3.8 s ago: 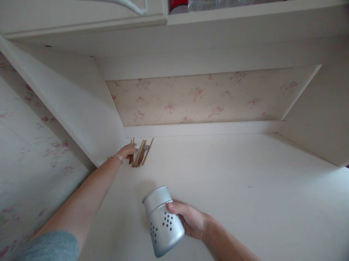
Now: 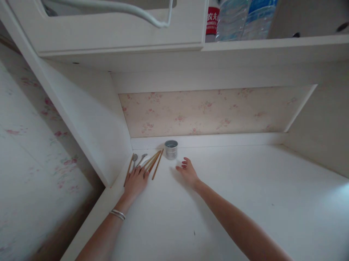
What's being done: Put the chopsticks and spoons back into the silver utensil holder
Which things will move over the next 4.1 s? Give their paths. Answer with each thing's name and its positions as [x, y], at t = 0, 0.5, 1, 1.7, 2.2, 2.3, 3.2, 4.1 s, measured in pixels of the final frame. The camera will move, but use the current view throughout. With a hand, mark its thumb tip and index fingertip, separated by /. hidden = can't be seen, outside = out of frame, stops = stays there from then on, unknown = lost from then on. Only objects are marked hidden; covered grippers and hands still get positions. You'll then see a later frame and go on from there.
left hand: [148, 172]/[145, 167] [162, 173]/[161, 169] [205, 205]/[206, 200] [201, 206]/[204, 202] stops
right hand: [177, 166]/[183, 157] [199, 203]/[196, 202] [200, 207]/[195, 209] stops

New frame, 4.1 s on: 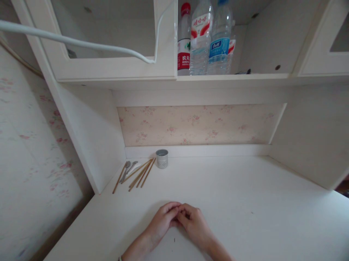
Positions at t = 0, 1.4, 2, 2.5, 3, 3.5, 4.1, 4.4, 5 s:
silver utensil holder: [162, 159] [162, 159] [162, 159] [162, 159] [160, 158] [170, 185] [187, 214] [184, 224] [184, 224]
brown wooden chopstick: [148, 173] [153, 165] [150, 180] [148, 198] [148, 197] [148, 201] [148, 208] [155, 209] [153, 218]
wooden chopstick: [119, 178] [136, 167] hidden hidden hidden hidden hidden hidden hidden
metal spoons: [127, 170] [141, 165] [136, 177] [130, 191] [128, 192] [127, 194] [130, 197] [133, 199] [134, 201]
white ceramic spoon: hidden hidden hidden [135, 202] [135, 199] [135, 198] [137, 201] [142, 201] [142, 202]
left hand: [181, 209]/[185, 208] [149, 172]/[149, 166] unknown
right hand: [178, 213]/[174, 215] [177, 216]/[174, 219] [180, 218]/[174, 221] [166, 182]/[165, 174] [162, 160]/[164, 159] [179, 187]/[178, 186] [197, 220]/[193, 212] [203, 224]/[201, 213] [204, 216]/[201, 208]

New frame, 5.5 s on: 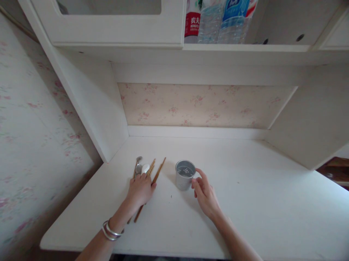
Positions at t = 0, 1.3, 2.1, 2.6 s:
brown wooden chopstick: [154, 181] [155, 177] [155, 183] [186, 159]
brown wooden chopstick: [142, 205] [143, 206] [148, 202] [151, 197]

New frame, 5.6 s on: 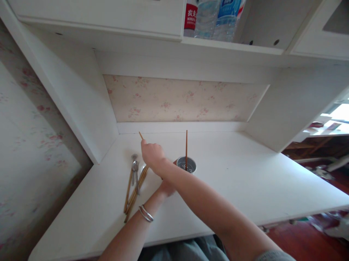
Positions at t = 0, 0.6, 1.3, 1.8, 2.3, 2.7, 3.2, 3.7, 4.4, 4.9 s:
brown wooden chopstick: [146, 144] [180, 132] [190, 152] [186, 152] [186, 153] [189, 153] stops
light wooden chopstick: hidden hidden hidden hidden hidden [142, 182] [142, 182] [149, 167] [167, 153] [184, 147]
right hand: [147, 150]/[144, 146] [181, 128]/[178, 123] [191, 147]/[188, 149] [183, 151]/[182, 154] [182, 153]/[181, 155] [188, 172]/[187, 154] [186, 181]/[186, 162] stops

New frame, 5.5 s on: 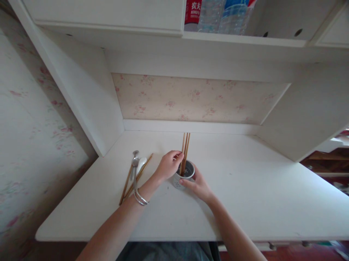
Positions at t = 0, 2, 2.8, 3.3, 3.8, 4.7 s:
light wooden chopstick: [137, 178] [142, 181] [152, 146] [199, 146] [189, 154] [188, 156]
right hand: [180, 181]/[183, 162] [143, 170]/[147, 168] [153, 150]/[159, 130] [201, 141]/[199, 141] [189, 153]/[186, 155] [180, 180]/[187, 165]

